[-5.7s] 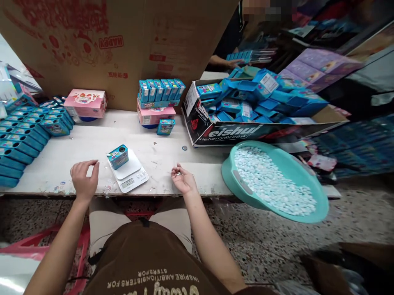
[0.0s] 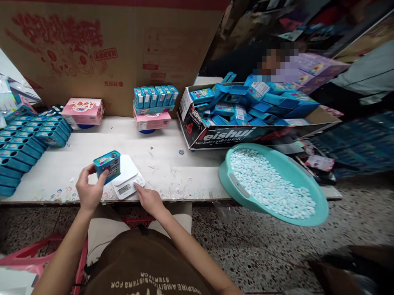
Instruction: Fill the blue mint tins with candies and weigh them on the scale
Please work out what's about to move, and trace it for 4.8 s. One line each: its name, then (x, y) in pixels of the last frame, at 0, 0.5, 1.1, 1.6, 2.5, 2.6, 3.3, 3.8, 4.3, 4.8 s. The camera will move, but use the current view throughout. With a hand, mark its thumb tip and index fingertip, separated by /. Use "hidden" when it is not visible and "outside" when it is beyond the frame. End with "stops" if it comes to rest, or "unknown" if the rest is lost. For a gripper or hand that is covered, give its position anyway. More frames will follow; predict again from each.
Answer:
blue mint tin: (108, 166) (92, 174) (94, 174) (108, 170) (115, 167) (117, 166) (121, 167) stops
small handful of white candies: hidden hidden hidden hidden hidden hidden hidden hidden (151, 162) (125, 153)
left hand: (106, 171)/(98, 165) (90, 182)/(80, 175) (91, 182)/(81, 174) (105, 175)/(97, 168) (113, 173)/(106, 166) (116, 171)/(109, 165) (89, 191)/(88, 186) (92, 191)/(95, 189) stops
right hand: (139, 193)/(135, 184) (141, 196)/(136, 183) (142, 195)/(135, 182) (146, 189)/(143, 180) (151, 189)/(146, 182) (157, 188)/(152, 182) (174, 185)/(171, 181) (174, 185)/(171, 181) (149, 155)/(148, 152) (134, 133)/(120, 142)

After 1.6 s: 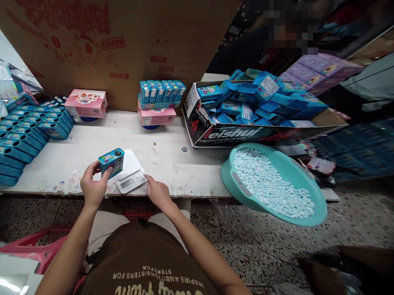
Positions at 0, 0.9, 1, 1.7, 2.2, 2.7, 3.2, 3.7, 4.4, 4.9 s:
blue mint tin: (112, 163) (119, 160) (120, 160) (124, 161) stops
small handful of white candies: hidden hidden hidden hidden hidden (154, 157) (129, 147) hidden hidden hidden
left hand: (109, 169)/(101, 161) (117, 166)/(109, 159) (120, 165)/(112, 159) (91, 183)/(90, 179) (94, 184)/(97, 182) (94, 183)/(95, 181) (94, 185)/(95, 182) (95, 186)/(96, 184) (95, 185)/(97, 182) (95, 182)/(97, 180)
right hand: (149, 183)/(145, 175) (154, 184)/(148, 177) (160, 184)/(154, 177) (176, 181)/(173, 177) (176, 181)/(173, 177) (153, 150)/(152, 147) (139, 127)/(125, 135) (131, 131)/(117, 141) (211, 164)/(208, 163) (248, 177)/(249, 178)

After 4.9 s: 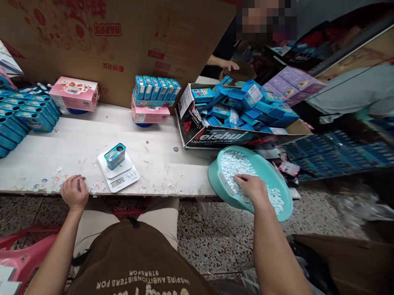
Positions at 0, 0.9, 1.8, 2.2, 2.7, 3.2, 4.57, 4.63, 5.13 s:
right hand: (233, 178)/(233, 179) (239, 175)/(240, 178) (116, 150)/(116, 148) (126, 152)/(129, 150) (133, 165)/(134, 164) (131, 164)/(129, 163) (127, 161)/(128, 161) (128, 156)/(130, 157) (126, 151)/(130, 153)

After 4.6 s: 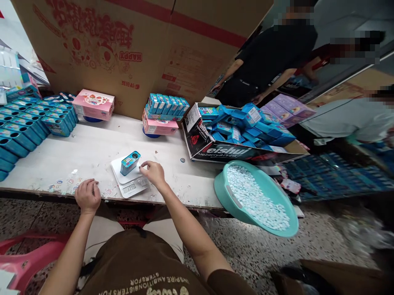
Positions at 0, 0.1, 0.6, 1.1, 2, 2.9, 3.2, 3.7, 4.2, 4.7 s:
left hand: (96, 186)/(97, 183) (96, 186)/(97, 183) (96, 186)/(97, 183) (96, 184)/(98, 182) (110, 183)/(104, 169) (100, 200)/(91, 185) (100, 199)/(95, 185) (102, 202)/(101, 189) (99, 207)/(98, 194) (104, 199)/(104, 188)
right hand: (140, 167)/(141, 167) (143, 162)/(144, 163) (144, 157)/(146, 159) (174, 189)/(173, 193) (175, 194)/(170, 189) (176, 193)/(172, 188) (175, 193)/(172, 189) (159, 166)/(158, 160) (144, 157)/(143, 151) (196, 190)/(189, 188)

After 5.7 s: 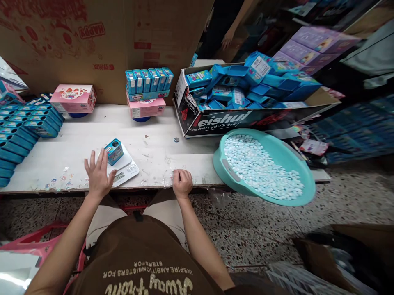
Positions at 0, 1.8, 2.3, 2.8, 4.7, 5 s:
blue mint tin: (114, 152) (66, 146) (35, 133) hidden hidden hidden
left hand: (115, 171)/(104, 152) (66, 144)/(66, 139) (34, 133)/(36, 129) (88, 119)/(81, 101) (283, 137)/(261, 133) (276, 141)/(259, 134)

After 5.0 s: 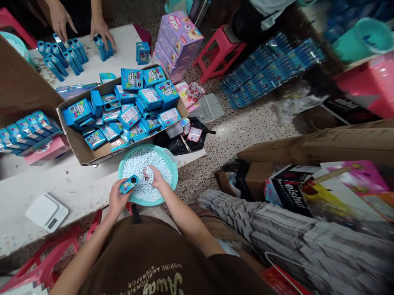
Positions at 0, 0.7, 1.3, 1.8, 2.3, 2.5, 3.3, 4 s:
blue mint tin: (128, 185) (141, 188) (143, 187) (143, 183) (146, 184) (148, 186) (138, 193) (131, 191)
left hand: (132, 188)/(127, 180) (139, 192)/(143, 182) (143, 191)/(146, 182) (145, 188)/(145, 179) (149, 189)/(148, 180) (150, 190)/(150, 181) (143, 196)/(139, 188) (136, 194)/(129, 186)

